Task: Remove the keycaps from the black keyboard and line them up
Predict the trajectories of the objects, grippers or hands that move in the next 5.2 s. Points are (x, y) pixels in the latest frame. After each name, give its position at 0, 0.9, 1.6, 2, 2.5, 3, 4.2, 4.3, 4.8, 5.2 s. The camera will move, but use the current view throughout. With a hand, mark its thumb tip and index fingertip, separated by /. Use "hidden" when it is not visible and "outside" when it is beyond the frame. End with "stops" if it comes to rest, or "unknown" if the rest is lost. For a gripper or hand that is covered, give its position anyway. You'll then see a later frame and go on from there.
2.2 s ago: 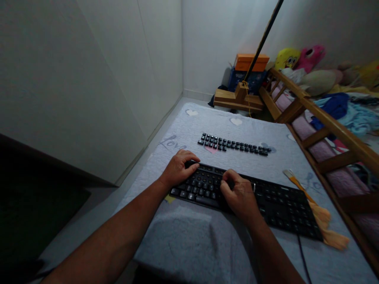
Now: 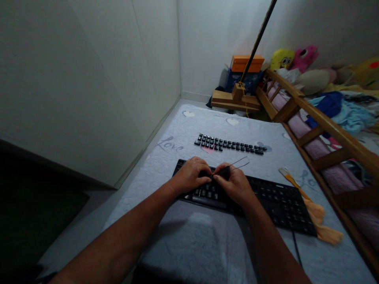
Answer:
wire keycap puller: (229, 169) (223, 173) hidden hidden hidden hidden (245, 184) (251, 187) (238, 191) (238, 192)
black keycap: (213, 176) (213, 173) (227, 149) stops
left hand: (211, 181)/(213, 177) (212, 173)/(213, 169) (190, 150)/(190, 151) (189, 152)/(190, 152) (190, 153)/(191, 154) (190, 153)/(191, 154) (194, 157)/(195, 156) (197, 160)/(198, 159) (200, 165)/(202, 163) (199, 164)/(201, 163)
right hand: (215, 177)/(214, 175) (217, 174)/(212, 170) (230, 152)/(228, 149) (228, 151)/(226, 148) (228, 152)/(226, 149) (229, 152)/(226, 149) (243, 175)/(236, 180) (234, 181)/(232, 183) (223, 189)/(223, 188) (225, 188)/(223, 189)

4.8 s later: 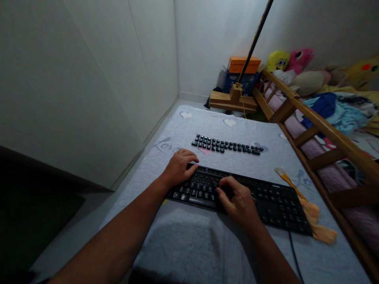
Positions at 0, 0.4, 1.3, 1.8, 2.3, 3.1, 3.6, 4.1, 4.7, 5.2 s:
wire keycap puller: (235, 192) (235, 193) (237, 190) (234, 185) (236, 186) (232, 182) (229, 172) (231, 169) (231, 172) (225, 176)
left hand: (197, 166)/(199, 164) (196, 165)/(198, 163) (196, 166)/(198, 164) (196, 166)/(198, 164) (206, 176)/(210, 174) (209, 180)/(212, 177) (209, 180)/(212, 178) (212, 185)/(213, 179) (213, 182)/(213, 178) (213, 177)/(213, 173)
right hand: (220, 190)/(220, 189) (221, 189)/(220, 190) (223, 186)/(223, 187) (220, 186)/(220, 185) (221, 186)/(220, 183) (220, 185)/(219, 182) (220, 180)/(219, 178) (219, 178)/(220, 175) (218, 178)/(217, 176) (221, 178)/(215, 173)

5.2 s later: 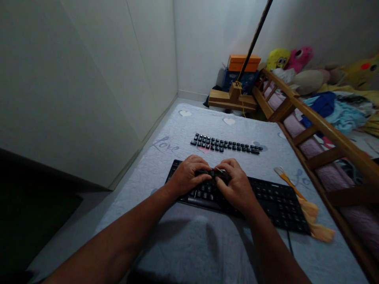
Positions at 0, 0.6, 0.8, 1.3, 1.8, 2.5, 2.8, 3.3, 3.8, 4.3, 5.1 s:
wire keycap puller: (224, 176) hidden hidden hidden hidden (249, 146) (259, 167) (244, 194) (244, 197) (243, 192) (242, 186)
black keycap: (213, 174) (229, 153) (228, 151) stops
left hand: (211, 176)/(212, 172) (191, 153)/(191, 151) (186, 150)/(186, 151) (186, 153)/(187, 154) stops
right hand: (219, 178)/(214, 173) (231, 156)/(230, 153) (230, 153)/(229, 150) (229, 153)/(227, 149) (228, 153)/(227, 151) (242, 145)/(235, 149) (251, 163)/(240, 167) (227, 188)/(226, 189) (232, 190)/(229, 194) (230, 188)/(228, 189) (230, 183)/(226, 186)

